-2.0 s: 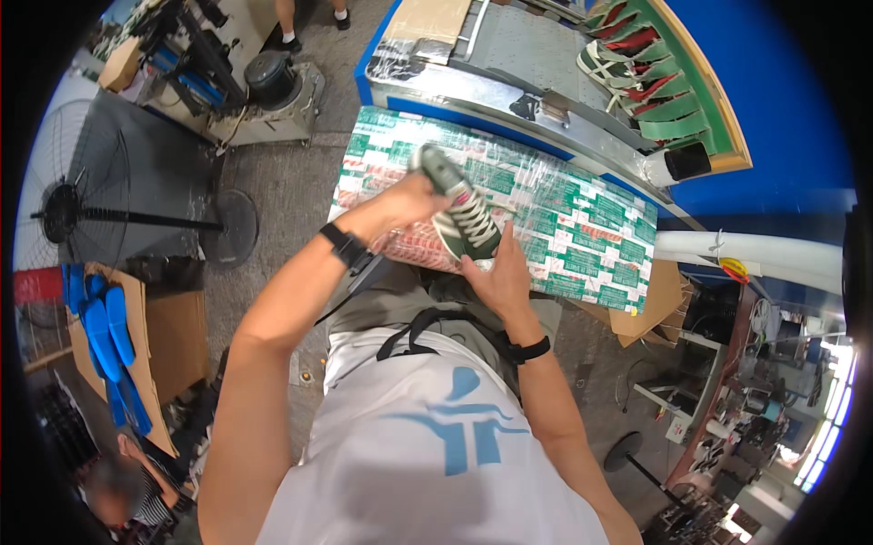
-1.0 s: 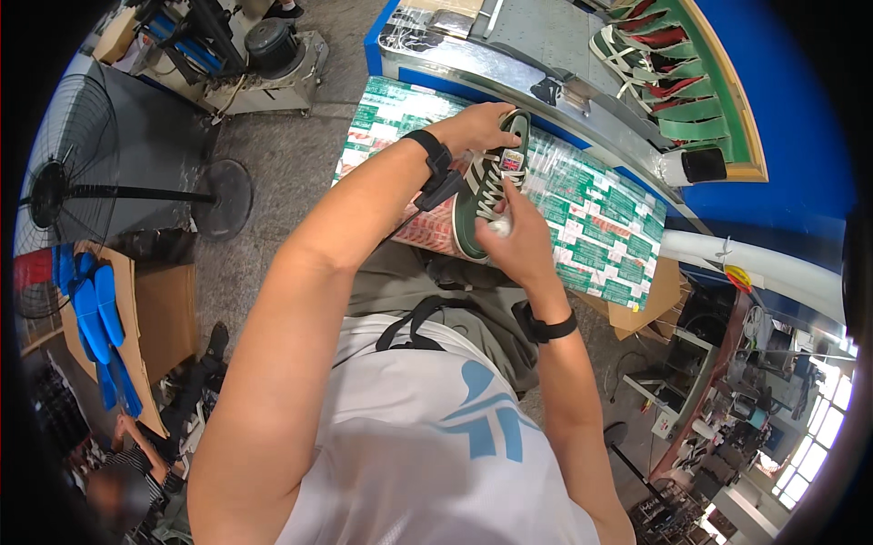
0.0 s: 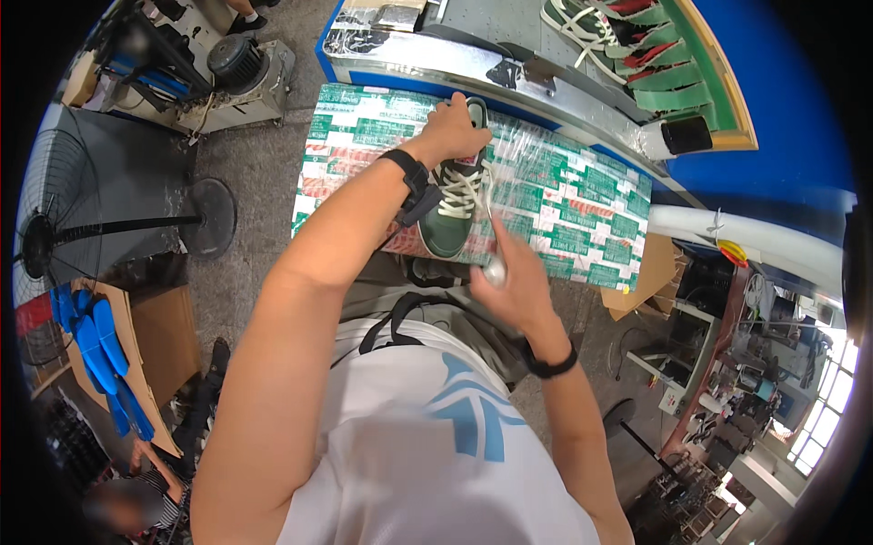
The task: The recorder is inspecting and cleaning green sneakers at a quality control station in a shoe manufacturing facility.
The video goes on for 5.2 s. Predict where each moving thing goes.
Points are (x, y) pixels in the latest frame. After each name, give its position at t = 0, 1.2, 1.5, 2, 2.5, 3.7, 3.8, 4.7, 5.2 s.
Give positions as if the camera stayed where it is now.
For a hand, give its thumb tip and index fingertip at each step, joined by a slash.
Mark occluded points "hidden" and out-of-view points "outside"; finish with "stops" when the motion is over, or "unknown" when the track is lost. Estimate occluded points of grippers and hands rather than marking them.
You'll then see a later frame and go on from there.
green sneaker with white laces: (456, 184) (479, 173) (469, 164) (436, 164) outside outside stops
green sneaker with white laces: (580, 25) (580, 25) (580, 25) (580, 25) (580, 25) (588, 47) (589, 56) (441, 175) (448, 171)
metal hand tool with rounded silver handle: (494, 267) hidden hidden hidden (507, 217) (483, 210) (484, 211) (508, 200) hidden
left hand: (486, 136)/(453, 102) (490, 136)/(478, 109) (508, 158)/(462, 114) (467, 163)/(444, 133) (399, 16)/outside (560, 33)/(592, 28) (558, 35)/(596, 38) (424, 187)/(425, 184) (460, 172)/(447, 163)
right hand: (469, 272)/(495, 212) (484, 250)/(499, 209) (493, 192)/(499, 182) (503, 196)/(513, 177) (497, 212)/(511, 194) (474, 212)/(492, 196) (474, 211)/(493, 195) (495, 202)/(504, 175) (478, 130)/(486, 130)

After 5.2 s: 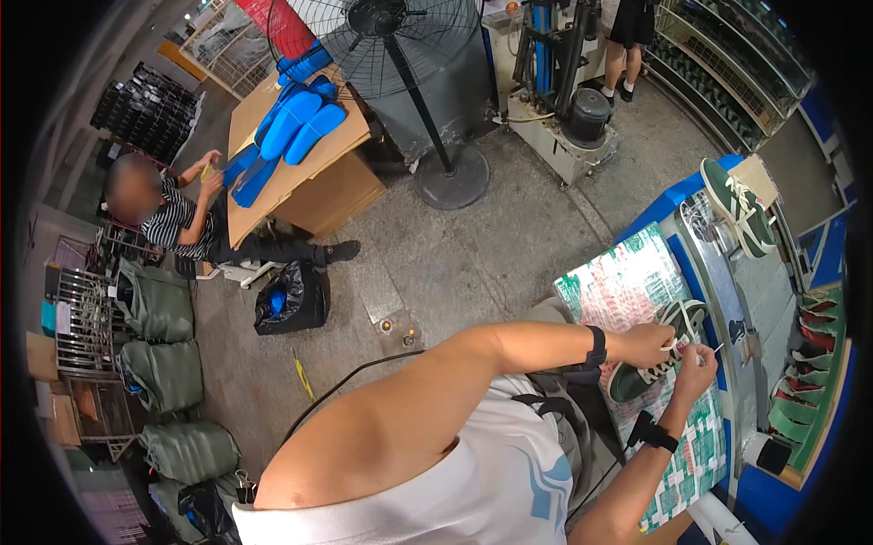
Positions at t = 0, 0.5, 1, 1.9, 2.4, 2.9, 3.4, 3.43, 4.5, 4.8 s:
metal hand tool with rounded silver handle: hidden hidden hidden (625, 368) (650, 391) (630, 424) (637, 389) (636, 386) (630, 402) (640, 402)
left hand: (663, 360)/(662, 347) (659, 351)/(653, 346) (654, 294)/(651, 287) (686, 328)/(693, 300) (686, 336)/(686, 291) (685, 335)/(689, 298) (688, 336)/(696, 302) (689, 334)/(696, 301) (690, 325)/(693, 301) (688, 326)/(692, 299)
right hand: (692, 346)/(694, 350) (701, 347)/(697, 347) (708, 458)/(696, 455) (612, 359)/(639, 333) (643, 384)/(680, 364) (612, 421)/(654, 398) (624, 385)/(662, 363) (623, 381)/(660, 360) (620, 394)/(662, 367) (627, 395)/(661, 387)

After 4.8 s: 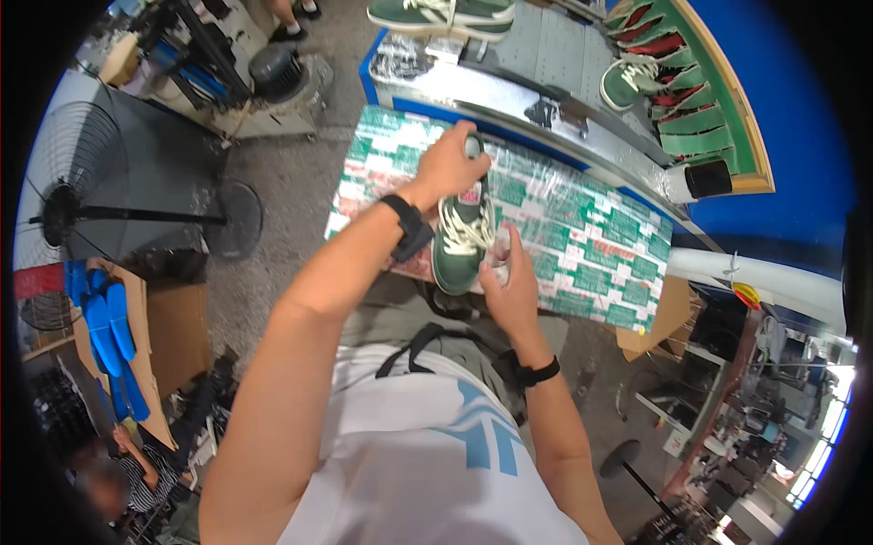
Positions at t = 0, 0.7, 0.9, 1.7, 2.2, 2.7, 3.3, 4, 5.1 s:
green sneaker with white laces: (464, 221) (423, 151) (441, 48) (429, 34) stops
green sneaker with white laces: (632, 82) (632, 82) (632, 82) (632, 82) (632, 82) (608, 62) (549, 160) (476, 220) (474, 221)
metal hand tool with rounded silver handle: (501, 267) (541, 249) (534, 250) (528, 251) (527, 251) (522, 256) (528, 248) (556, 232) hidden
left hand: (486, 157)/(470, 129) (426, 146)/(417, 123) (441, 46)/(435, 17) (398, 41)/outside (571, 85)/(578, 45) (601, 74)/(596, 63) (502, 197)/(487, 149) (474, 208)/(464, 207) (385, 158)/(393, 150)
right hand: (481, 275)/(510, 235) (529, 245)/(552, 224) (526, 247)/(546, 228) (523, 245)/(540, 231) (521, 247)/(537, 232) (516, 252)/(533, 237) (521, 243)/(535, 233) (546, 233)/(557, 218) (602, 232)/(604, 224)

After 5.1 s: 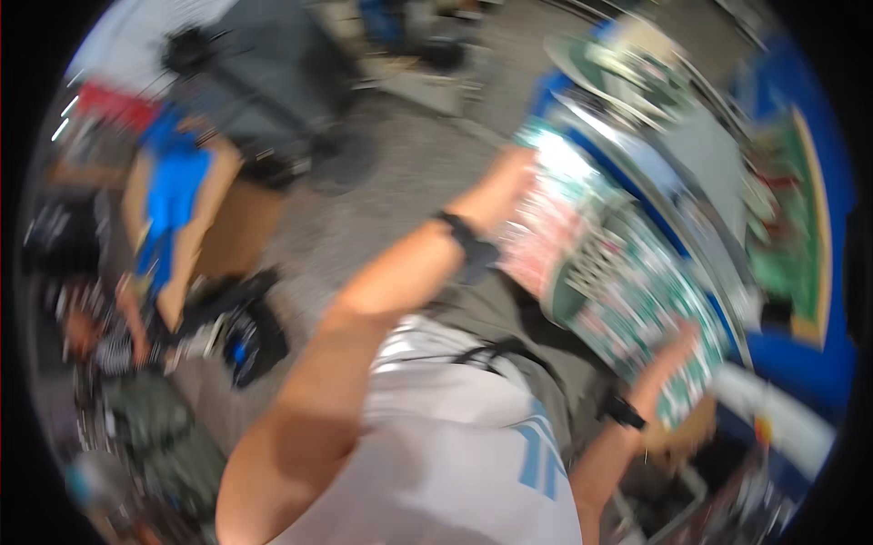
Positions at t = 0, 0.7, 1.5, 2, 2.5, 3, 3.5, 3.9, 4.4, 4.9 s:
green sneaker with white laces: (589, 259) (585, 252) (584, 258) (580, 259) (577, 258) (572, 257) (571, 246) (556, 221) (544, 220) (603, 131)
metal hand tool with rounded silver handle: hidden (583, 268) (597, 301) (603, 356) (579, 310) (581, 311) (566, 297) (555, 287) (628, 303) (624, 305)
left hand: (547, 168)/(551, 165) (621, 229)/(621, 198) (628, 236)/(612, 186) (621, 230)/(610, 187) (621, 230)/(610, 184) (615, 225)/(608, 188) (614, 220)/(611, 199) (574, 208)/(565, 205) (564, 207)/(556, 199) (614, 139)/(619, 108)
right hand: (678, 319)/(681, 314) (559, 282)/(590, 248) (584, 298)/(622, 263) (591, 353)/(620, 302) (561, 302)/(595, 262) (572, 316)/(607, 271) (566, 288)/(597, 266) (544, 280)/(576, 247) (626, 298)/(646, 290) (624, 299)/(642, 291)

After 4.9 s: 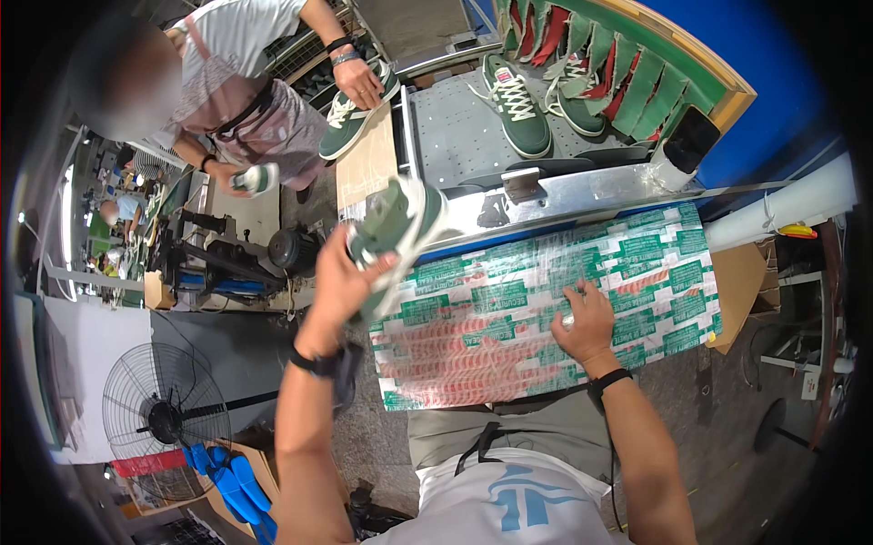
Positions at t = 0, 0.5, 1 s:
green sneaker with white laces: (396, 248) (346, 161) (346, 161)
left hand: (395, 261)/(374, 231) (436, 127)/(424, 92) (496, 94)/(488, 103)

